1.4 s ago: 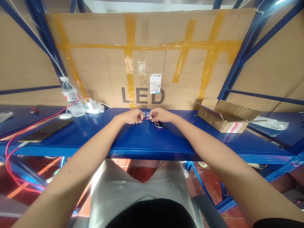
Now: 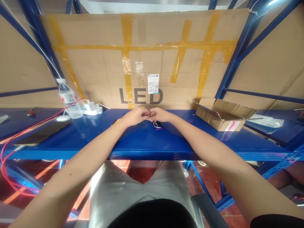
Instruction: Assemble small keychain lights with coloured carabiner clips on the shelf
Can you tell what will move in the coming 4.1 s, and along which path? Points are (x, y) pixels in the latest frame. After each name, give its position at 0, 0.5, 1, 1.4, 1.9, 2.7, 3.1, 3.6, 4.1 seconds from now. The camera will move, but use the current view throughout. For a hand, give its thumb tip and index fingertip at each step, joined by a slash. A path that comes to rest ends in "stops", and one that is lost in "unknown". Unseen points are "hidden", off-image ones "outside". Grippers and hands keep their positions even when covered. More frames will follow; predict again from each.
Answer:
silver keychain light body: (150, 116) (148, 111) (143, 110) (144, 110) (147, 110) (148, 111) stops
small dark end cap: hidden hidden (157, 118) (156, 119) (151, 108) (151, 111) stops
left hand: (148, 117)/(150, 118) (150, 112)/(148, 113) (145, 107)/(145, 107) (146, 109)/(147, 110) (149, 111)/(147, 113) (150, 112)/(147, 116) (148, 112)/(146, 117) (147, 113)/(147, 116) (148, 113)/(148, 116)
right hand: (150, 121)/(148, 118) (145, 116)/(147, 109) (161, 118)/(158, 118) (161, 120)/(156, 121) (153, 109)/(152, 107) (152, 111)/(151, 113) (152, 111)/(151, 114) (149, 114)/(151, 115) (149, 115)/(152, 114)

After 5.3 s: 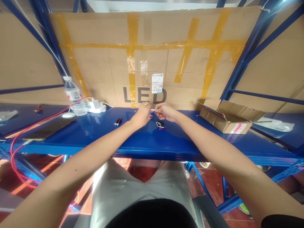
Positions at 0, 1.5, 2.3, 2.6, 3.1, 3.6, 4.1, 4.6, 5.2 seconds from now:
silver carabiner clip: (160, 125) (160, 125) (160, 125) (160, 125) (160, 125) (160, 125) (160, 125) (153, 124) (154, 109)
right hand: (154, 113)/(158, 110) (155, 111)/(156, 108) (155, 111)/(158, 108) (155, 110)/(159, 107) (154, 112)/(159, 109) (153, 106)/(157, 111) (157, 117)/(160, 117) (156, 125)/(155, 124) (152, 111)/(153, 110)

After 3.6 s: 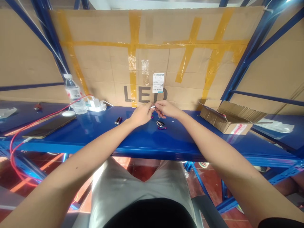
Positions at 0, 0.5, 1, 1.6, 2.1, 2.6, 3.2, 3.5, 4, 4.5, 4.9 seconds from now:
silver carabiner clip: (160, 124) (160, 124) (153, 123) (155, 109) (154, 106) (152, 108) (152, 109) stops
left hand: (153, 108)/(154, 109) (149, 109)/(149, 109) (148, 108)/(151, 107) (154, 110)/(149, 113) (152, 107)/(154, 105) (152, 108)/(151, 110) (152, 109)/(150, 111) (151, 108)/(151, 106) (150, 111)/(154, 111) (149, 111)/(153, 112) (151, 113)/(153, 115)
right hand: (153, 105)/(157, 110) (157, 116)/(160, 117) (156, 125)/(155, 124) (153, 111)/(153, 110) (153, 110)/(154, 108) (152, 110)/(153, 112) (152, 112)/(153, 113) (152, 112)/(153, 113) (153, 113)/(154, 114) (156, 115)/(153, 116) (156, 115)/(153, 117)

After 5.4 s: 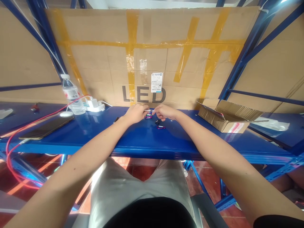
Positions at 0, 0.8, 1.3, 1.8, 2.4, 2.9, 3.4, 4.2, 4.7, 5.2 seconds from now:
silver keychain light body: (148, 111) (150, 110) (144, 110) (144, 112) stops
left hand: (146, 111)/(149, 111) (151, 112)/(150, 111) (137, 91)/(150, 103) (135, 92)/(151, 104) (137, 93)/(151, 105) (137, 94)/(152, 107) (138, 94)/(150, 107) (137, 95)/(150, 107) (137, 95)/(149, 106) (134, 95)/(149, 104)
right hand: (154, 114)/(153, 115) (151, 115)/(153, 112) (145, 111)/(145, 117) (145, 112)/(140, 115) (144, 113)/(140, 116) (143, 114)/(140, 116) (143, 112)/(140, 115) (143, 113)/(141, 117) stops

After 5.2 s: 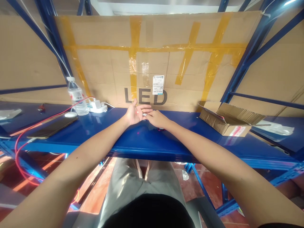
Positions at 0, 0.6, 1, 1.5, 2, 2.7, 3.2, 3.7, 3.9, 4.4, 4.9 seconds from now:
silver carabiner clip: hidden hidden hidden hidden (152, 111) (151, 112) (152, 114) (153, 107) (152, 109) (150, 113) (150, 117)
left hand: (136, 97)/(150, 106) (135, 97)/(150, 105) (133, 96)/(148, 103) (150, 112)/(149, 112) (142, 114)/(141, 114) (137, 120)/(140, 121) (136, 119)/(140, 120) (150, 119)/(148, 116) (148, 116)/(147, 115) (143, 114)/(143, 115) (142, 117)/(142, 117)
right hand: (145, 115)/(142, 119) (146, 114)/(144, 120) (146, 115)/(145, 120) (152, 113)/(156, 117) (154, 114)/(152, 115) (151, 113)/(152, 114) (152, 114)/(153, 116) (152, 110)/(153, 110) (152, 111)/(153, 108) (151, 114)/(150, 112) (153, 117)/(150, 118)

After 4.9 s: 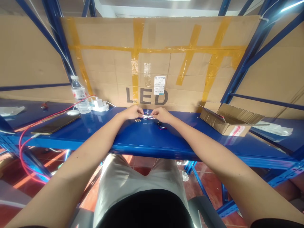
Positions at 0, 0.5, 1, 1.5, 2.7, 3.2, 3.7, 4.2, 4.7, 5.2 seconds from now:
small dark cylindrical light part: hidden hidden (120, 121) (126, 123) (123, 123) (123, 123) hidden hidden hidden hidden
left hand: (143, 116)/(143, 117) (142, 117)/(142, 117) (127, 119)/(122, 116) (134, 123)/(131, 121) (149, 115)/(147, 114) (139, 122)/(141, 122) (141, 122)/(142, 121) (143, 121)/(144, 120) (145, 115)/(146, 114) (149, 113)/(150, 114)
right hand: (154, 116)/(151, 117) (154, 118)/(151, 119) (161, 111)/(160, 112) (160, 112)/(160, 113) (144, 119)/(148, 119) (148, 121)/(149, 121) (148, 121)/(150, 121) (149, 121)/(151, 121) (149, 121)/(150, 120) (153, 116)/(153, 117)

